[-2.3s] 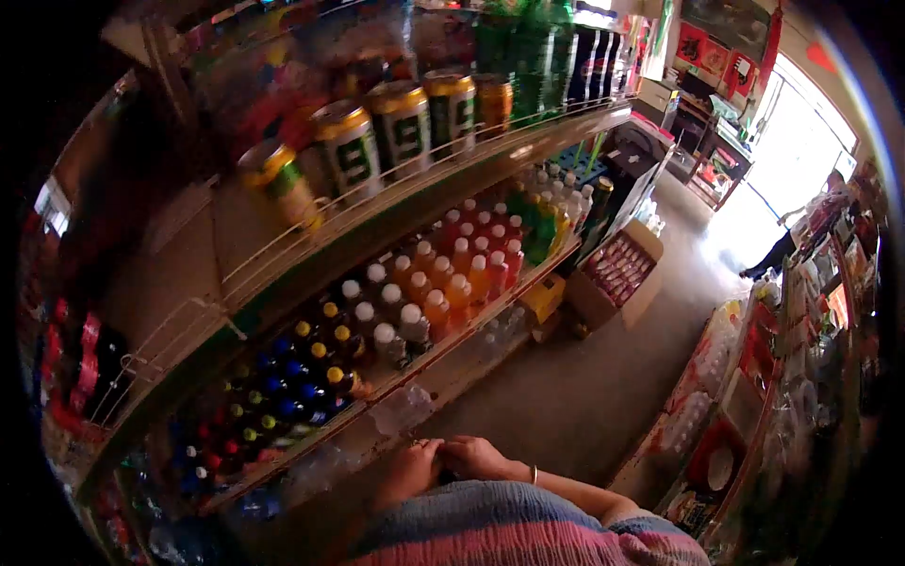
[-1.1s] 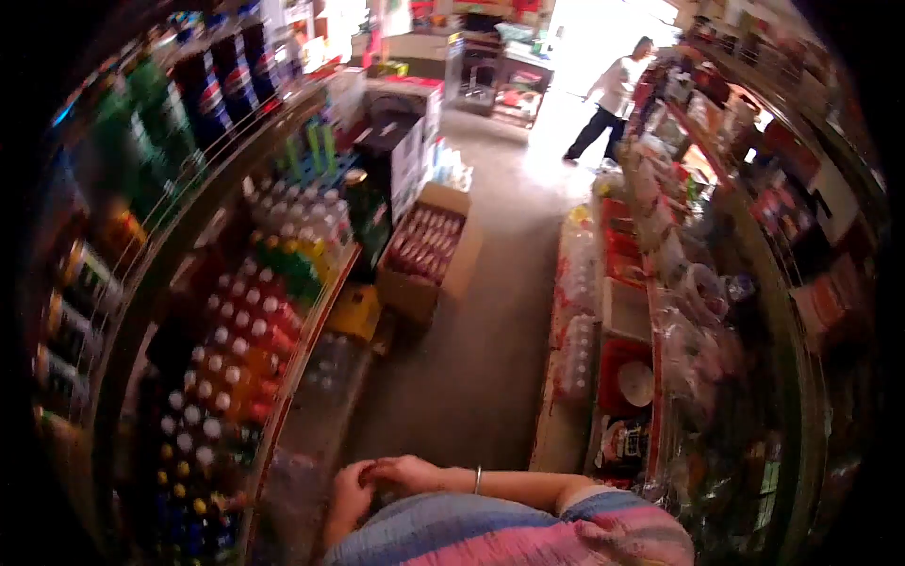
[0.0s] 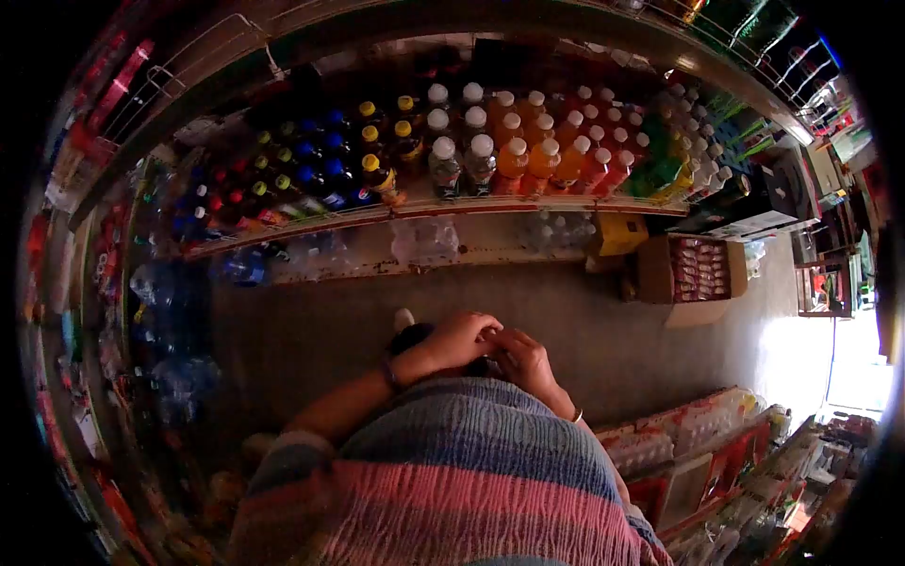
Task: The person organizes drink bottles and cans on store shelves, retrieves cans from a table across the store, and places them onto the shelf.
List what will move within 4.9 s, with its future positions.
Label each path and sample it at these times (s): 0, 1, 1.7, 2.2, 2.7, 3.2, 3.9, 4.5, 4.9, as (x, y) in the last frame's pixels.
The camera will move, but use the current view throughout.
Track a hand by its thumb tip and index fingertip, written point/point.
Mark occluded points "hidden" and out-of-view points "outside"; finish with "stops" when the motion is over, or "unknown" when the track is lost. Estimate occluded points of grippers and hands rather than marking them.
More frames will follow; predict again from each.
left hand: (492, 344)/(499, 328) (491, 345)/(497, 328) (482, 343)/(484, 325) (483, 343)/(481, 326) (482, 339)/(481, 324) (479, 342)/(481, 325) (481, 344)/(483, 330) (530, 361)/(530, 349) (595, 365)/(595, 357)
right hand: (494, 354)/(489, 335) (497, 360)/(490, 339) (486, 350)/(477, 335) (482, 345)/(475, 331) (484, 343)/(476, 331) (487, 346)/(470, 332) (483, 345)/(478, 338) (532, 364)/(529, 351) (591, 369)/(596, 357)

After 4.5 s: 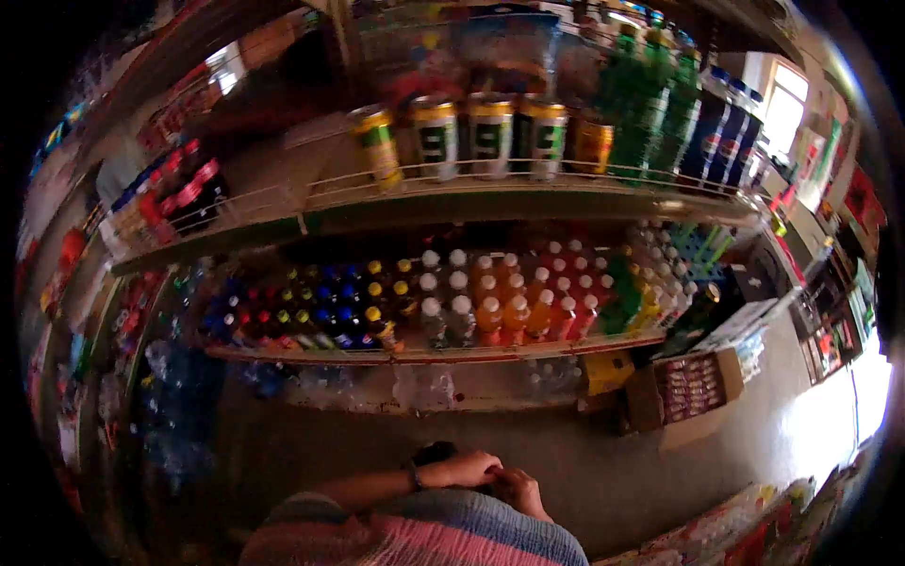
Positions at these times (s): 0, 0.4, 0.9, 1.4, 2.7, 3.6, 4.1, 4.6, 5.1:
left hand: (496, 480)/(498, 472) (560, 484)/(563, 478) (668, 439)/(669, 436) (734, 442)/(729, 443) (834, 385)/(833, 385) (849, 337)/(848, 335) (859, 328)/(859, 326) (862, 320)/(862, 316) (866, 314)/(865, 316)
right hand: (496, 482)/(492, 470) (557, 487)/(560, 476) (681, 436)/(685, 424) (744, 439)/(744, 434) (838, 383)/(838, 379) (855, 338)/(854, 336) (860, 334)/(859, 333) (867, 327)/(868, 326) (866, 314)/(869, 317)

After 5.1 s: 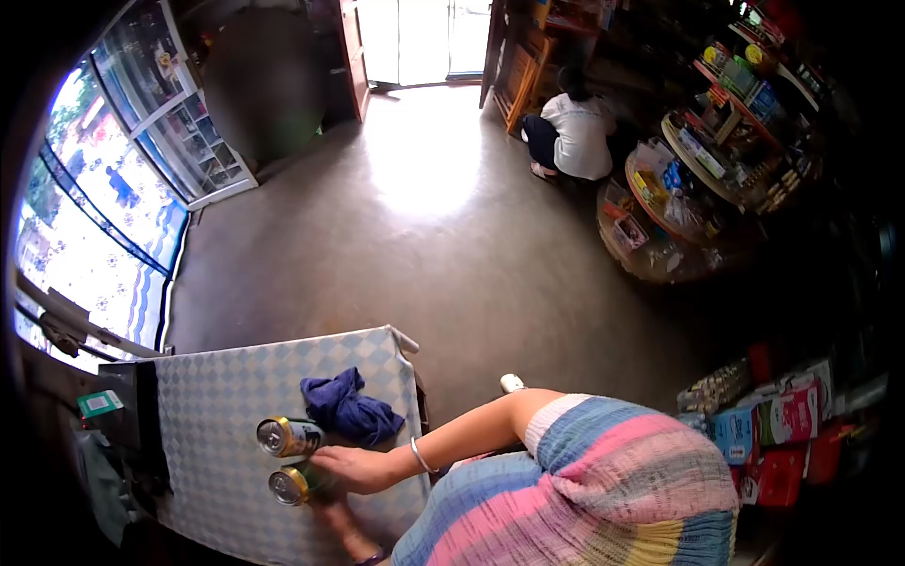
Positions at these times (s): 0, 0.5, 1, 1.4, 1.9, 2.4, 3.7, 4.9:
green beer can with gold top: (301, 483) (341, 503) (510, 434) (701, 329) (758, 279) (798, 278) (830, 252) (865, 286)
left hand: (317, 481)/(299, 471) (355, 499)/(341, 484) (523, 436)/(501, 414) (710, 359)/(700, 331) (749, 296)/(746, 278) (796, 285)/(793, 280) (827, 257)/(826, 254) (859, 290)/(862, 292)
right hand: (342, 482)/(313, 459) (373, 514)/(336, 483) (553, 452)/(548, 405) (719, 348)/(722, 313) (760, 278)/(764, 265) (800, 276)/(802, 273) (831, 250)/(835, 252) (866, 280)/(869, 285)

